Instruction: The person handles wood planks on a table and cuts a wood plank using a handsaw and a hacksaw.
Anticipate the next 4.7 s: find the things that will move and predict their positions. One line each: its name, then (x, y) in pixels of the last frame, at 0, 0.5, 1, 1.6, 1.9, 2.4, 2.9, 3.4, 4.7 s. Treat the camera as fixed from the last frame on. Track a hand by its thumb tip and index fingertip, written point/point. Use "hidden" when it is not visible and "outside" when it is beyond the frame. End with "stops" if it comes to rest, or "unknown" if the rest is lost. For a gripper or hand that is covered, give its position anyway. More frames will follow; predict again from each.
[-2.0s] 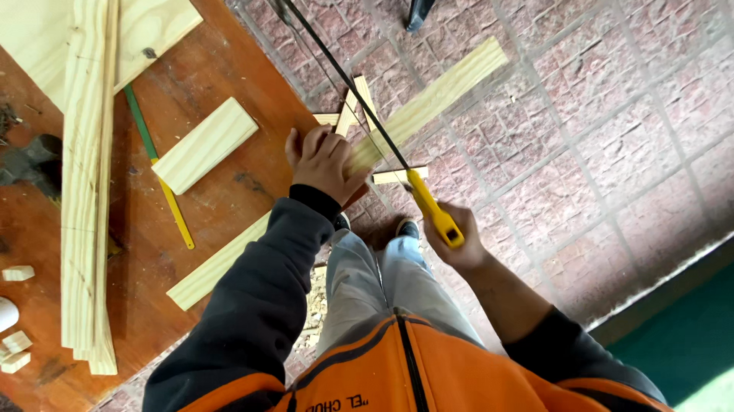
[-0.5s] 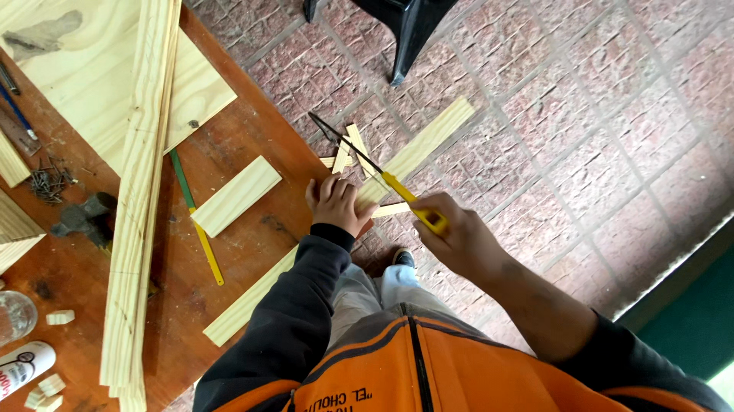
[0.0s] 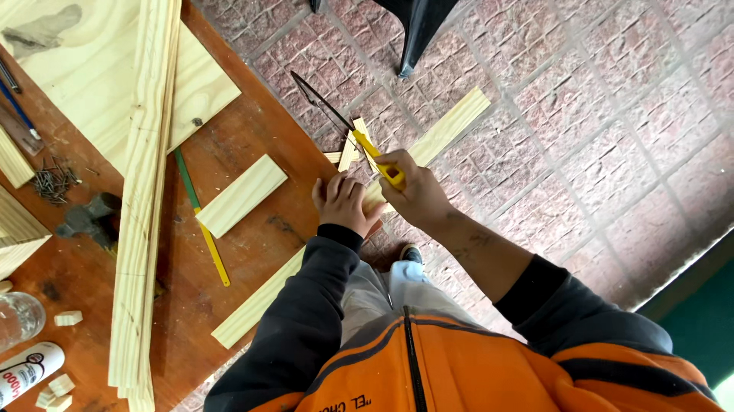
hacksaw with yellow handle: (347, 126) (434, 217) (357, 125) (383, 145) (379, 150) (369, 156) (380, 152) (402, 182) (396, 162)
long narrow pine plank: (372, 197) (375, 197) (371, 191) (378, 209) (363, 224) (365, 227) (376, 212) stops
left hand: (381, 205)/(361, 193) (382, 202)/(359, 193) (379, 205)/(358, 191) (383, 217)/(369, 196) (358, 231)/(348, 208) (364, 240)/(363, 204) (383, 224)/(367, 203) (389, 221)/(366, 206) (388, 220)/(366, 206)
right hand: (384, 188)/(380, 164) (497, 302)/(499, 282) (409, 202)/(407, 187) (415, 241)/(416, 244) (409, 244)/(409, 254) (401, 247)/(405, 257) (412, 251)/(417, 259) (449, 283)/(453, 296) (430, 259)/(436, 272)

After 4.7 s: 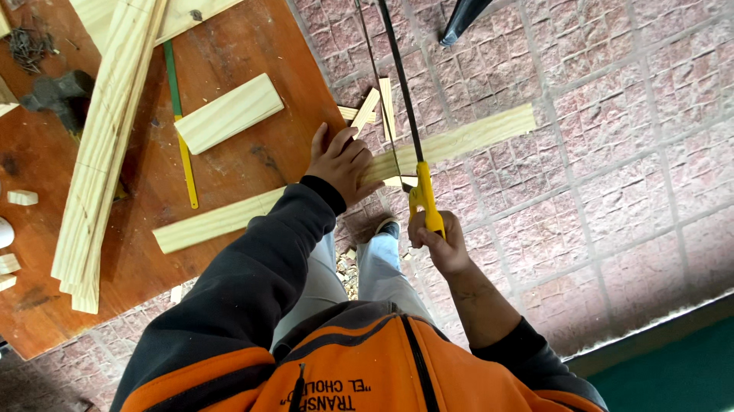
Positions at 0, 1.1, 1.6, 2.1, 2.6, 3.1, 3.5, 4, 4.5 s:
hacksaw with yellow handle: (411, 119) (410, 177) (416, 159) (415, 157) (413, 137) (406, 116) (414, 147) (409, 141) (414, 118)
right hand: (418, 234)/(421, 250) (428, 290)/(432, 297) (429, 273)/(430, 280) (427, 271)/(425, 275) (424, 261)/(425, 268) (421, 246)/(422, 254) (426, 267)/(429, 277) (422, 266)/(424, 274) (428, 237)/(431, 246)

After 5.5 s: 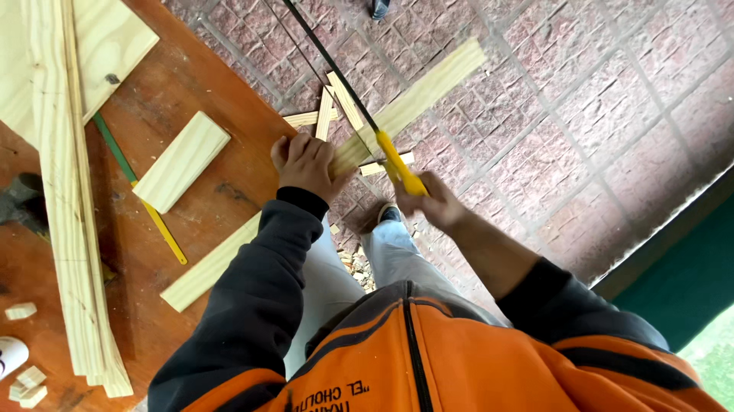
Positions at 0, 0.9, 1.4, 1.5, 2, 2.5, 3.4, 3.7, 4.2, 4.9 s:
hacksaw with yellow handle: (354, 97) (391, 136) (383, 129) (339, 63) (397, 121) (324, 75) (412, 143) (392, 125) (310, 55) (325, 96)
long narrow pine plank: (346, 157) (346, 156) (346, 151) (344, 156) (346, 151) (344, 152) (342, 146) (342, 147) (343, 153) (337, 176)
left hand: (348, 174)/(330, 158) (351, 173)/(329, 159) (345, 174)/(331, 160) (349, 170)/(329, 159) (351, 167)/(328, 156) (353, 165)/(329, 156) (355, 162)/(330, 153) (354, 162)/(327, 153) (353, 167)/(328, 156) (344, 201)/(328, 173)
right hand: (404, 204)/(408, 216) (437, 237)/(439, 242) (432, 235)/(433, 233) (405, 185)/(413, 194) (459, 226)/(474, 190) (368, 144)/(369, 113) (493, 233)/(490, 189) (457, 212)/(458, 174) (362, 126)/(362, 97) (382, 176)/(383, 169)

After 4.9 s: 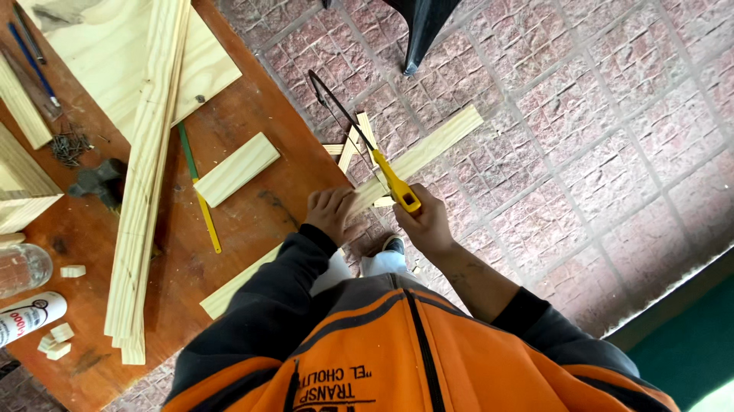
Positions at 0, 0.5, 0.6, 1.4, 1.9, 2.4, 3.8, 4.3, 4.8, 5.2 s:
hacksaw with yellow handle: (362, 137) (356, 139) (352, 139) (405, 206) (379, 179) (380, 177) (388, 177) (390, 174) (394, 180) (382, 171)
long narrow pine plank: (359, 200) (359, 196) (359, 193) (363, 188) (366, 188) (364, 186) (367, 187) stops
left hand: (362, 222)/(352, 197) (360, 220)/(356, 193) (362, 216)/(354, 184) (369, 196)/(354, 184) stops
right hand: (397, 204)/(399, 199) (391, 210)/(392, 205) (389, 214)/(390, 212) (444, 283)/(444, 290) (420, 257)/(426, 265) (419, 254)/(426, 264) (421, 254)/(425, 265) (426, 251)/(428, 267) (433, 259)/(434, 269) (422, 251)/(427, 255)

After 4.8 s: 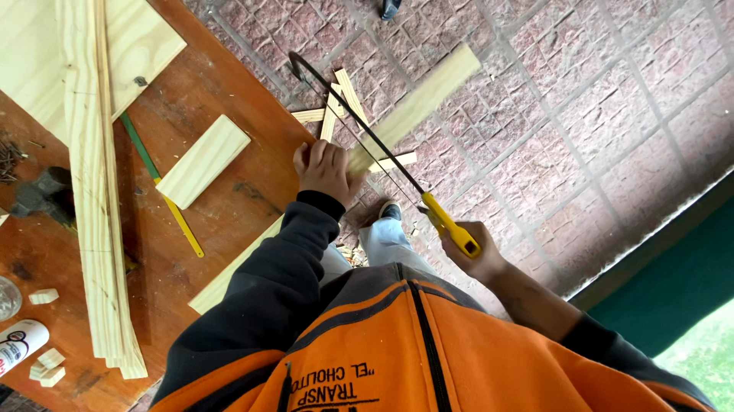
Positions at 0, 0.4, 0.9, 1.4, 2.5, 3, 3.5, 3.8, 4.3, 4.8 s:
hacksaw with yellow handle: (388, 153) (373, 145) (376, 151) (375, 144) (314, 79) (345, 117) (339, 105) (318, 79) (402, 169) (325, 92)
right hand: (439, 238)/(441, 250) (426, 233)/(433, 236) (429, 239)/(435, 245) (426, 227)/(431, 237) (347, 131)/(364, 137) (393, 183)/(402, 188) (379, 172)/(392, 171) (357, 140)/(366, 136) (466, 252)/(476, 248) (370, 156)/(378, 146)

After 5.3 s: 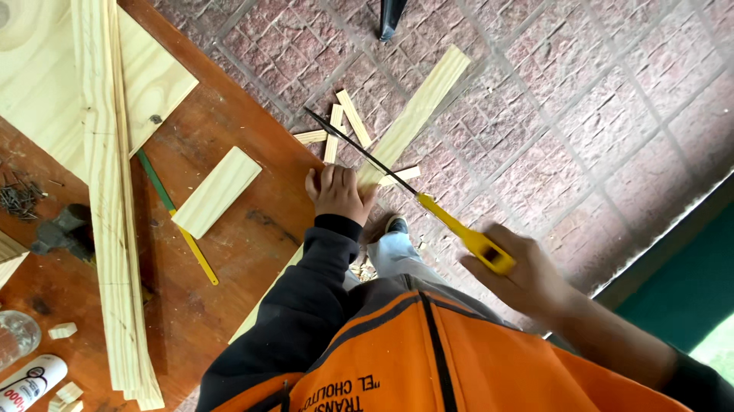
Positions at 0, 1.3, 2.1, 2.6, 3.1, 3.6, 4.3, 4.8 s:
hacksaw with yellow handle: (401, 183) (441, 222) (401, 200) (337, 128) (399, 184) (364, 194) (375, 189) (355, 152)
long narrow pine plank: (366, 180) (367, 177) (369, 180) (364, 179) (375, 184) (348, 186) (360, 182) (363, 180)
left hand: (375, 188)/(353, 183) (374, 186)/(353, 184) (374, 199)/(356, 185) (374, 192)/(353, 184) (379, 195)/(359, 183) (353, 197)/(336, 169) (362, 194)/(346, 181) (364, 193)/(346, 182)
right hand: (464, 253)/(474, 243) (513, 308)/(519, 301) (466, 270)/(472, 261) (399, 190)/(400, 184) (454, 258)/(458, 249) (418, 271)/(427, 265) (427, 272)/(432, 272) (410, 245)/(416, 242)

